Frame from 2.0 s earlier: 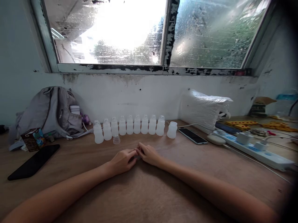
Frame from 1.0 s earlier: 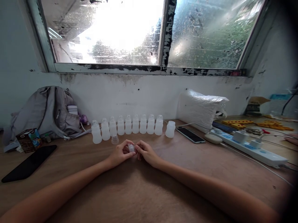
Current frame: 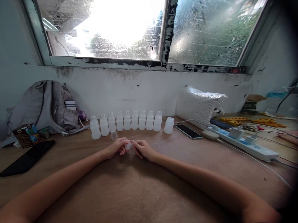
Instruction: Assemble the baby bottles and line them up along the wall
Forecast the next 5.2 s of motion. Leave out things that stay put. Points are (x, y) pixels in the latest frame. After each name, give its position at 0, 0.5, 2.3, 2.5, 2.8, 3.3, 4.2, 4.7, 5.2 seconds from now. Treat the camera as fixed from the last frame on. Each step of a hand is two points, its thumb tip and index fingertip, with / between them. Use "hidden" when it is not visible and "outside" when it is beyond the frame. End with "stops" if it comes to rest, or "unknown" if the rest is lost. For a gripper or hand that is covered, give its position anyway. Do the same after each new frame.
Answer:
white screw ring with clear nipple: (129, 146) (127, 146) (128, 141) (130, 140) stops
frosted plastic baby bottle body: (169, 126) (169, 126) (170, 125) (164, 127) (153, 131) (140, 140) stops
left hand: (130, 141)/(128, 145) (129, 141)/(126, 144) (126, 135)/(126, 141) (128, 139)/(127, 139) (128, 139)/(126, 138) (128, 137)/(127, 139) (127, 136)/(126, 141) (129, 138)/(127, 140) (128, 137)/(128, 137)
right hand: (132, 141)/(136, 150) (133, 140)/(137, 151) (165, 128)/(171, 124) unknown

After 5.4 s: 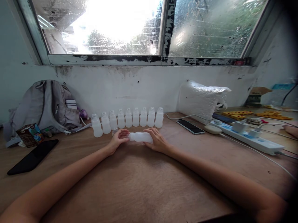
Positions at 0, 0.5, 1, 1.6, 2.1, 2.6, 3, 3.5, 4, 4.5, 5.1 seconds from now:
white screw ring with clear nipple: (131, 137) (131, 137) (131, 137) (132, 137) (132, 139) (130, 140) (130, 138) (131, 140) (137, 126) (136, 126) (130, 137)
frosted plastic baby bottle body: (142, 138) (142, 138) (142, 138) (142, 138) (142, 141) (140, 143) (140, 141) (142, 142) (147, 132) (146, 133) (141, 140)
clear plastic bottle cap: (115, 132) (115, 132) (115, 132) (115, 132) (115, 132) (115, 132) (115, 132) (115, 132) (118, 134) (121, 136) (125, 137)
left hand: (130, 138)/(128, 132) (130, 138)/(129, 134) (128, 135)/(128, 133) (129, 136)/(129, 134) (130, 135)/(129, 137) (130, 136)/(128, 138) (131, 136)/(132, 135) (132, 138)/(133, 139) (116, 135)/(122, 127) (121, 137)/(124, 130) (125, 131)/(124, 136)
right hand: (144, 141)/(143, 132) (145, 141)/(143, 133) (145, 142)/(143, 134) (144, 141)/(144, 134) (143, 146)/(143, 136) (141, 147)/(142, 141) (141, 146)/(141, 137) (141, 142)/(144, 142) (150, 127)/(146, 133) (149, 127)/(145, 133) (143, 136)/(142, 140)

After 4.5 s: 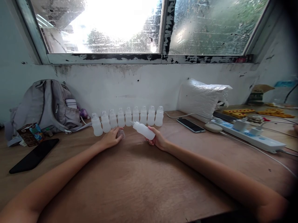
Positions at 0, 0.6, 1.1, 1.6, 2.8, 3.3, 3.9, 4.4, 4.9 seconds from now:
white screw ring with clear nipple: (136, 125) (130, 136) (131, 144) (129, 156) (127, 136) (177, 103) (169, 111) stops
frosted plastic baby bottle body: (146, 131) (141, 139) (144, 145) (144, 158) (138, 148) (171, 111) (167, 119) stops
clear plastic bottle cap: (121, 134) (124, 136) (128, 144) (126, 156) (126, 133) (178, 101) (169, 109) stops
left hand: (121, 136)/(124, 129) (124, 129)/(123, 134) (126, 135)/(129, 140) (122, 150)/(128, 153) (123, 131)/(128, 131) (126, 131)/(130, 133) (130, 135)/(133, 137) (137, 148)/(139, 143) (141, 162)/(143, 162)
right hand: (149, 126)/(144, 131) (142, 135)/(142, 138) (145, 139)/(144, 142) (148, 154)/(146, 156) (138, 152)/(135, 148) (166, 115)/(170, 112) (171, 123)/(169, 119) (181, 124)/(182, 123) (175, 125)/(176, 126)

